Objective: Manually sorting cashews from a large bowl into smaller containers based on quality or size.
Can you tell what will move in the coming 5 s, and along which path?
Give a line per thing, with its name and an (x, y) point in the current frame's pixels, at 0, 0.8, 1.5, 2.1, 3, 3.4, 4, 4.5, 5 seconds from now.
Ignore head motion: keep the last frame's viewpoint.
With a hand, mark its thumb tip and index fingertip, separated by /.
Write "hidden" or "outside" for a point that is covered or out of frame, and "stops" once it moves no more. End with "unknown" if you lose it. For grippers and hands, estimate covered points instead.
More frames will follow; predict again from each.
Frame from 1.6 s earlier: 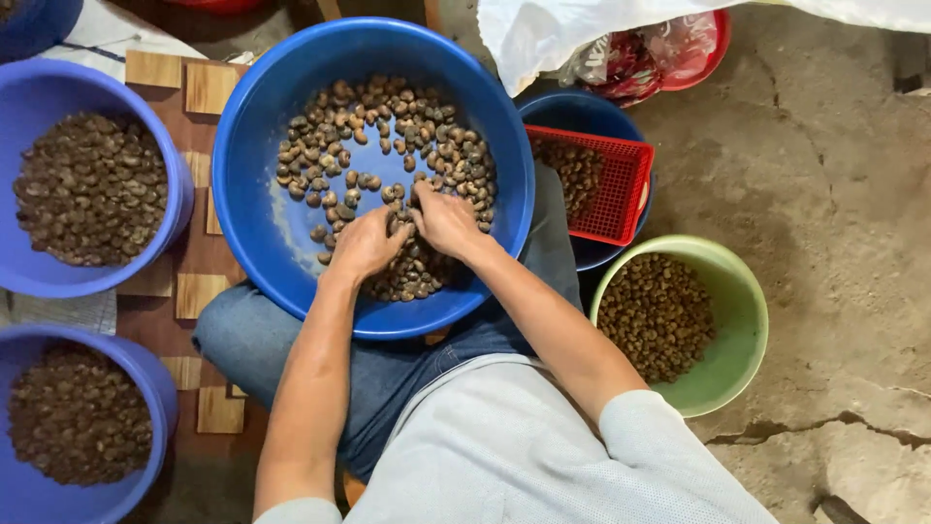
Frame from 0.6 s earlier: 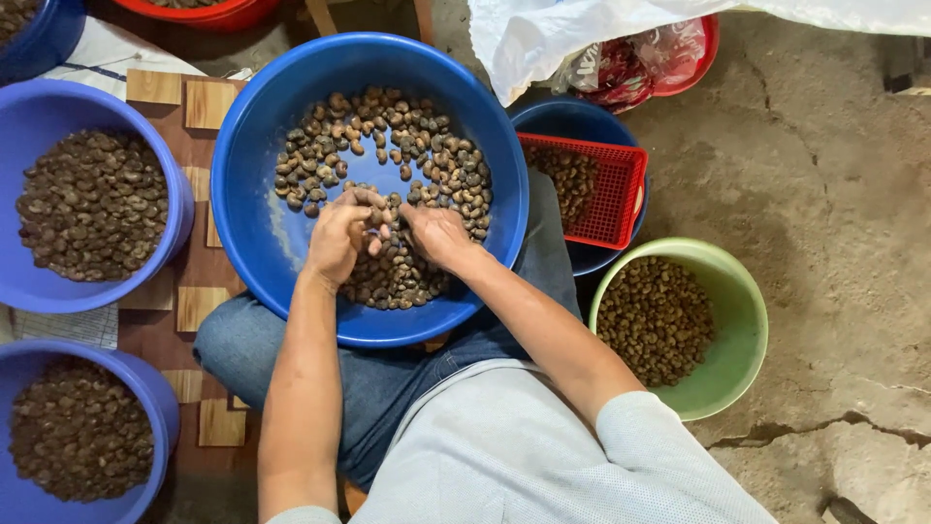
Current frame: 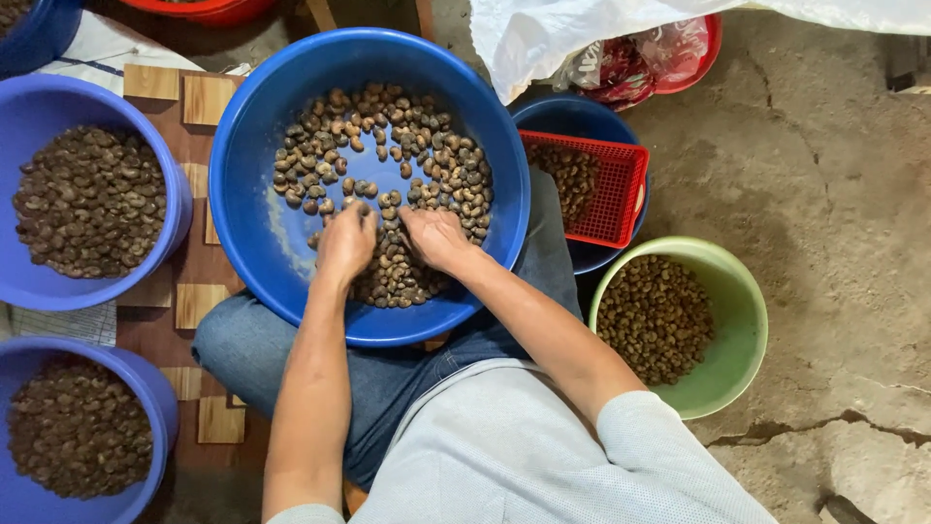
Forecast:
handful of cashews: hidden hidden hidden (434, 198) (422, 197) (417, 197) hidden hidden (415, 184)
left hand: (375, 216)/(372, 223) (382, 238)/(373, 235) (353, 188)/(357, 200) (385, 230)/(375, 219) (375, 208)/(374, 205) (331, 182)/(345, 193) (365, 232)/(358, 213) (367, 237)/(364, 225) (381, 228)/(372, 226)
right hand: (404, 234)/(406, 218) (400, 232)/(409, 224) (406, 229)/(413, 221) (430, 158)/(429, 177) (407, 203)/(418, 195) (407, 171)/(402, 178) (383, 203)/(390, 194) (392, 210)/(395, 204) (409, 152)/(396, 176)

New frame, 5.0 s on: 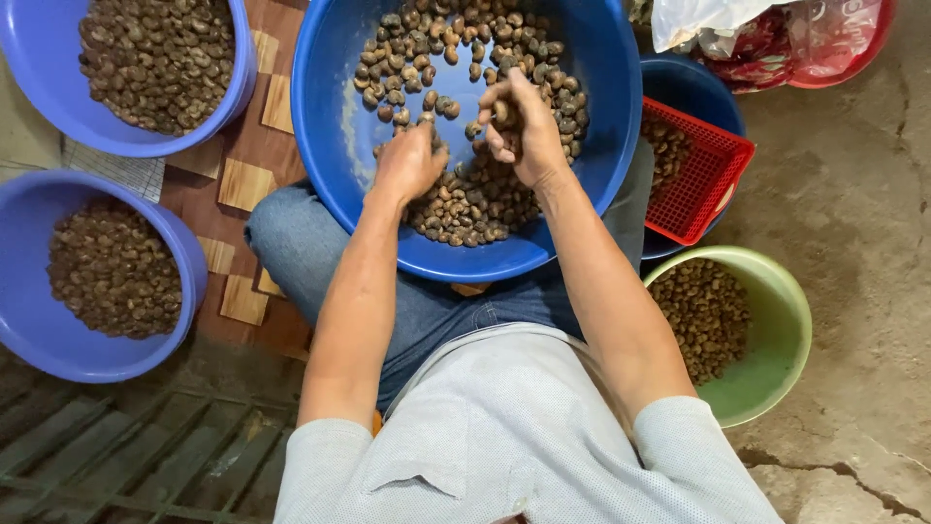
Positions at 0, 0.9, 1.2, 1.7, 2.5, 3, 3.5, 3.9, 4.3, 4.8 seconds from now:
handful of cashews: (505, 116) (467, 149) (455, 159) (450, 157) (687, 171) hidden hidden hidden hidden hidden
left hand: (442, 155)/(434, 150) (435, 93)/(450, 104) (457, 116)/(463, 125) (417, 101)/(439, 99) (406, 109)/(411, 115) (375, 172)/(371, 159) (388, 174)/(386, 162) (390, 171)/(391, 160) (402, 168)/(393, 155) (412, 122)/(415, 147)
right hand: (511, 77)/(486, 101) (466, 119)/(480, 119) (450, 113)/(450, 133) (454, 108)/(437, 122) (726, 147)/(701, 144) (694, 158)/(684, 169) (541, 125)/(532, 110) (436, 158)/(423, 145) (437, 161)/(431, 155) (441, 171)/(437, 161)

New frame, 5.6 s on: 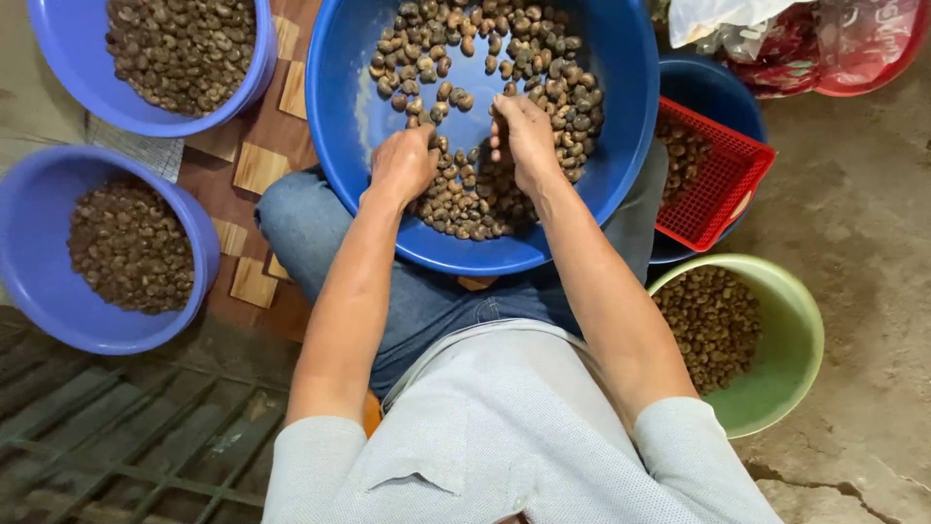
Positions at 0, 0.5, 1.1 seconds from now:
left hand: (426, 154)/(427, 142) (437, 152)/(452, 140) (445, 146)/(439, 140)
right hand: (501, 97)/(497, 114) (480, 135)/(484, 135) (467, 158)/(478, 154)

